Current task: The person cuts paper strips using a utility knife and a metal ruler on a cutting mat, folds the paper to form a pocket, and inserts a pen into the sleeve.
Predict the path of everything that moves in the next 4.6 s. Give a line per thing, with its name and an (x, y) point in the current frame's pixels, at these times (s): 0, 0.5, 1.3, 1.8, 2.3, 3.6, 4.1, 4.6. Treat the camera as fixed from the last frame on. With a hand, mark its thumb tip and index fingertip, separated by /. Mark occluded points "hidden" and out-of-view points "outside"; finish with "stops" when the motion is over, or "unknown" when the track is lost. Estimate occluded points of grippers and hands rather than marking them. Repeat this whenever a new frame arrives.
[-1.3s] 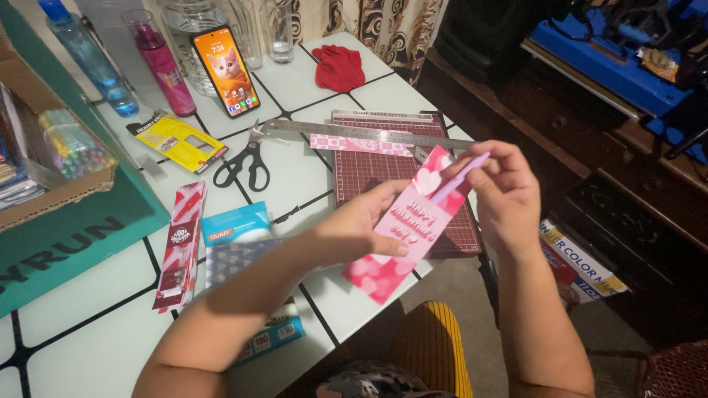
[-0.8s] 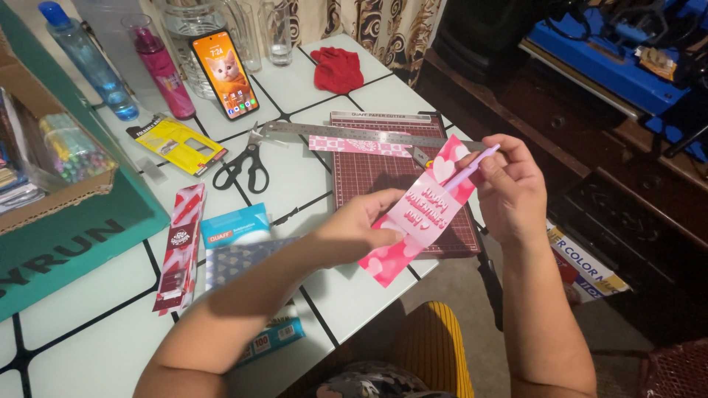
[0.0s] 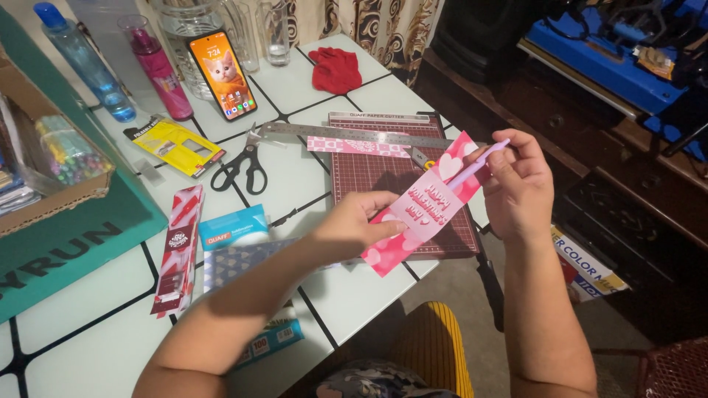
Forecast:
pink Valentine's card sleeve: (425, 206) (424, 209) (417, 206) (406, 222) (399, 225) (396, 219) (392, 205) (398, 210)
lilac pen: (468, 171) (466, 171) (458, 181) (418, 226) (406, 231) (404, 236) (404, 226) (424, 228)
left hand: (403, 233)/(414, 213) (404, 234)/(414, 211) (397, 227)/(401, 197) (386, 218)/(375, 224) (375, 215)/(370, 175) (380, 198)/(368, 155) (385, 210)/(377, 183) (406, 242)/(403, 189)
right hand: (495, 150)/(501, 132) (487, 153)/(492, 137) (480, 162)/(490, 148) (446, 260)/(456, 248) (435, 279)/(445, 273) (433, 279)/(443, 278) (433, 271)/(433, 265) (452, 257)/(458, 251)

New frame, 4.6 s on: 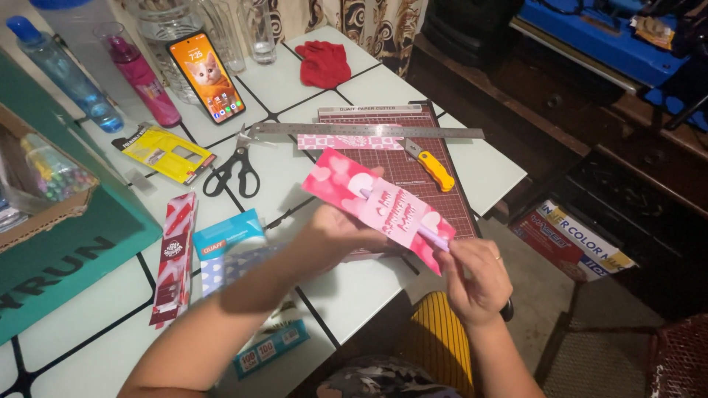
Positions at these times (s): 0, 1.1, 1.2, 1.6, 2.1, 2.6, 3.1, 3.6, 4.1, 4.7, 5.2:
pink Valentine's card sleeve: (382, 210) (382, 215) (383, 215) (380, 213) (380, 211) (376, 205) (377, 208) (400, 204) (411, 226) (387, 205) (375, 213)
lilac pen: (412, 226) (380, 219) (382, 219) (378, 215) (379, 214) (378, 206) (378, 213) (405, 205) (413, 232) (387, 214) (375, 219)
left hand: (389, 245)/(385, 188) (409, 236)/(397, 213) (404, 238)/(392, 215) (397, 242)/(390, 215) (407, 232)/(397, 198) (394, 237)/(384, 213) (389, 247)/(382, 229) (377, 237)/(386, 193) (396, 251)/(400, 241) (391, 215)/(386, 198) (378, 202)/(376, 193)
right hand: (441, 255)/(447, 249) (423, 236)/(430, 225) (426, 236)/(434, 222) (435, 233)/(439, 225) (434, 230)/(433, 224) (429, 234)/(427, 223) (428, 235)/(427, 226) (459, 216)/(460, 209) (451, 193)/(448, 184) (394, 208)/(395, 200) (379, 213)/(381, 208)

